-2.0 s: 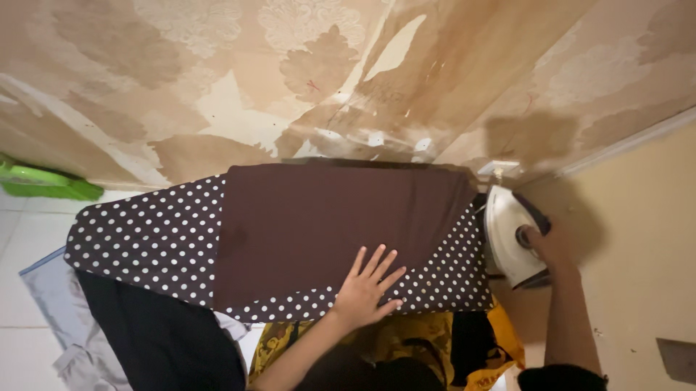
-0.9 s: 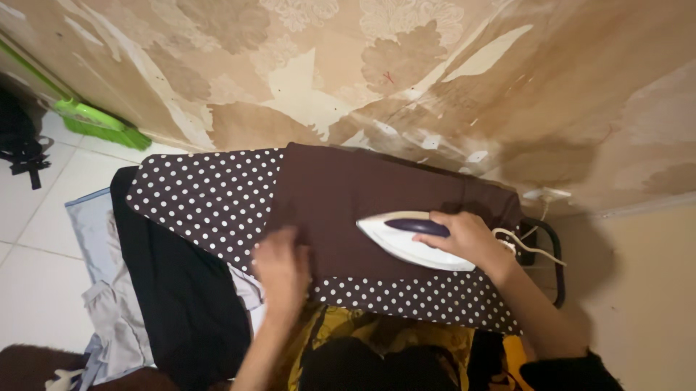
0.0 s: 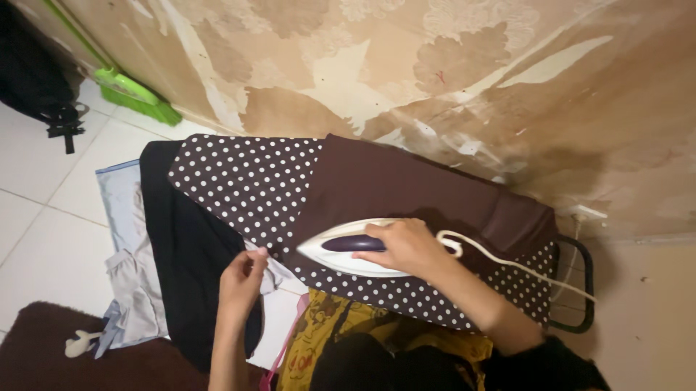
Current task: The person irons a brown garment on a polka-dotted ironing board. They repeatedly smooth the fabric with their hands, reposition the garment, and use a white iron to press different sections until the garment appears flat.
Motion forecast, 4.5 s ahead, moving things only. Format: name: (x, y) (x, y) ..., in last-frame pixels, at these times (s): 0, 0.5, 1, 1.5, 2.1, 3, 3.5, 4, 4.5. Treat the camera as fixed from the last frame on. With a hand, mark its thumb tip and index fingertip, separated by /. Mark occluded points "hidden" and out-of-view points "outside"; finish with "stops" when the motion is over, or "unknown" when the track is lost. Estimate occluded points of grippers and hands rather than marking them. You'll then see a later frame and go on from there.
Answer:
white and purple iron: (359, 249) (343, 251) (364, 236) (353, 180) (360, 194) (396, 240) (436, 168) (371, 168) (467, 190)
left hand: (263, 251)/(265, 259) (254, 247)/(257, 243) (320, 278)/(319, 265) (324, 280)/(322, 268) (332, 287)/(329, 267) (320, 289)/(318, 274) (319, 287)/(318, 273) (318, 287)/(317, 276) (315, 281)/(314, 278)
right hand: (356, 258)/(365, 235) (338, 257)/(353, 236) (359, 236)/(376, 217) (346, 175)/(365, 162) (358, 192)/(375, 177) (399, 247)/(406, 226) (427, 157)/(444, 151) (365, 163)/(381, 153) (459, 183)/(473, 176)

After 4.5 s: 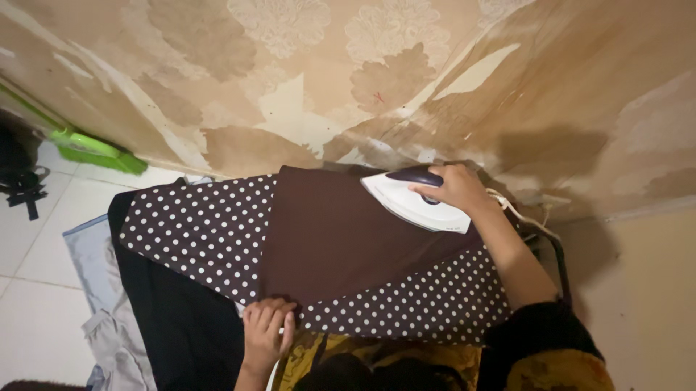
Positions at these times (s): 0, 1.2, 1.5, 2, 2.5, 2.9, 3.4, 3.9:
white and purple iron: (418, 198) (389, 209) (316, 194) (372, 190) (529, 235) (571, 294) (561, 287) (571, 290)
brown garment: (353, 230) (353, 230) (353, 230) (353, 230) (378, 233) (388, 222) (392, 221) (395, 222)
left hand: (287, 311)/(286, 308) (274, 258)/(264, 259) (274, 261)/(265, 260) (294, 275)/(262, 262) (288, 272)/(268, 275) (277, 254)/(280, 260) (279, 253)/(281, 251) (275, 246)/(274, 245)
right hand: (411, 191)/(425, 182) (388, 211)/(402, 188) (310, 195)/(327, 181) (359, 178)/(377, 170) (520, 215)/(538, 224) (564, 266)/(572, 284) (551, 261)/(554, 276) (490, 228)/(495, 211)

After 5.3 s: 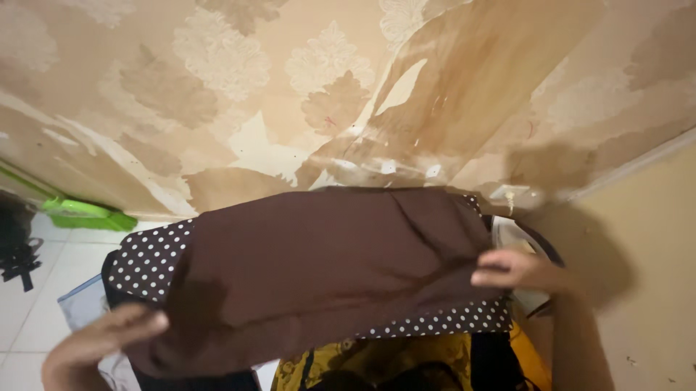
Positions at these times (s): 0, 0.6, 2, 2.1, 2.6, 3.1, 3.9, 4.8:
white and purple iron: (526, 250) (526, 250) (526, 250) (526, 250) (526, 250) (526, 250) (505, 235) (218, 278)
brown garment: (321, 266) (330, 269) (323, 270) (327, 269) (333, 267) (332, 271) (318, 264) (273, 262)
left hand: (144, 321)/(159, 312) (214, 248)/(184, 260) (152, 296)/(139, 305) (154, 283)/(138, 301) (179, 238)/(163, 245) (182, 236)/(165, 243) (178, 261)/(163, 268) (153, 300)/(161, 304)
right hand: (478, 279)/(480, 275) (451, 231)/(470, 235) (469, 263)/(473, 254) (445, 242)/(453, 230) (462, 226)/(470, 209) (481, 224)/(504, 212) (504, 217)/(524, 206) (205, 282)/(219, 260)

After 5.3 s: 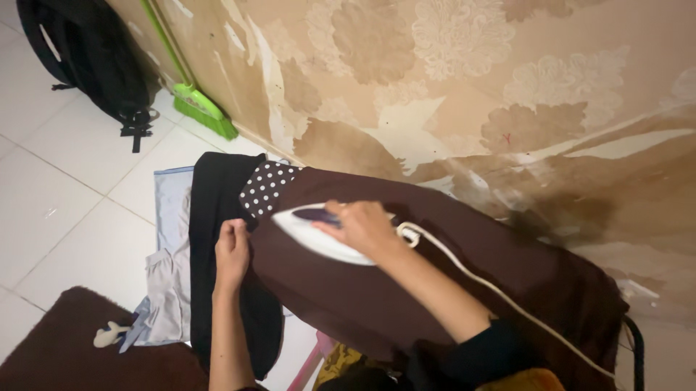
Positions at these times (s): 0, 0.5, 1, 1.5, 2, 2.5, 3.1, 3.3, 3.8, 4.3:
white and purple iron: (326, 231) (332, 190) (348, 250) (388, 292) (394, 282) (507, 304) (429, 216) (437, 207) (449, 308) (491, 262)
brown garment: (424, 266) (419, 262) (438, 265) (455, 279) stops
left hand: (242, 222)/(247, 227) (235, 224)/(238, 230) (262, 220)/(261, 231) (277, 213)/(260, 216) (278, 206)/(257, 208) (278, 205)/(257, 205) (276, 208)/(254, 208) (276, 208)/(253, 208) (274, 207)/(255, 203) (274, 205)/(255, 201)
right hand: (315, 223)/(330, 209) (318, 175)/(333, 164) (342, 249)/(354, 233) (383, 299)/(399, 278) (390, 286)/(405, 267) (504, 307)/(531, 290) (421, 209)/(451, 205) (427, 194)/(454, 189) (448, 317)/(475, 303) (496, 267)/(524, 252)

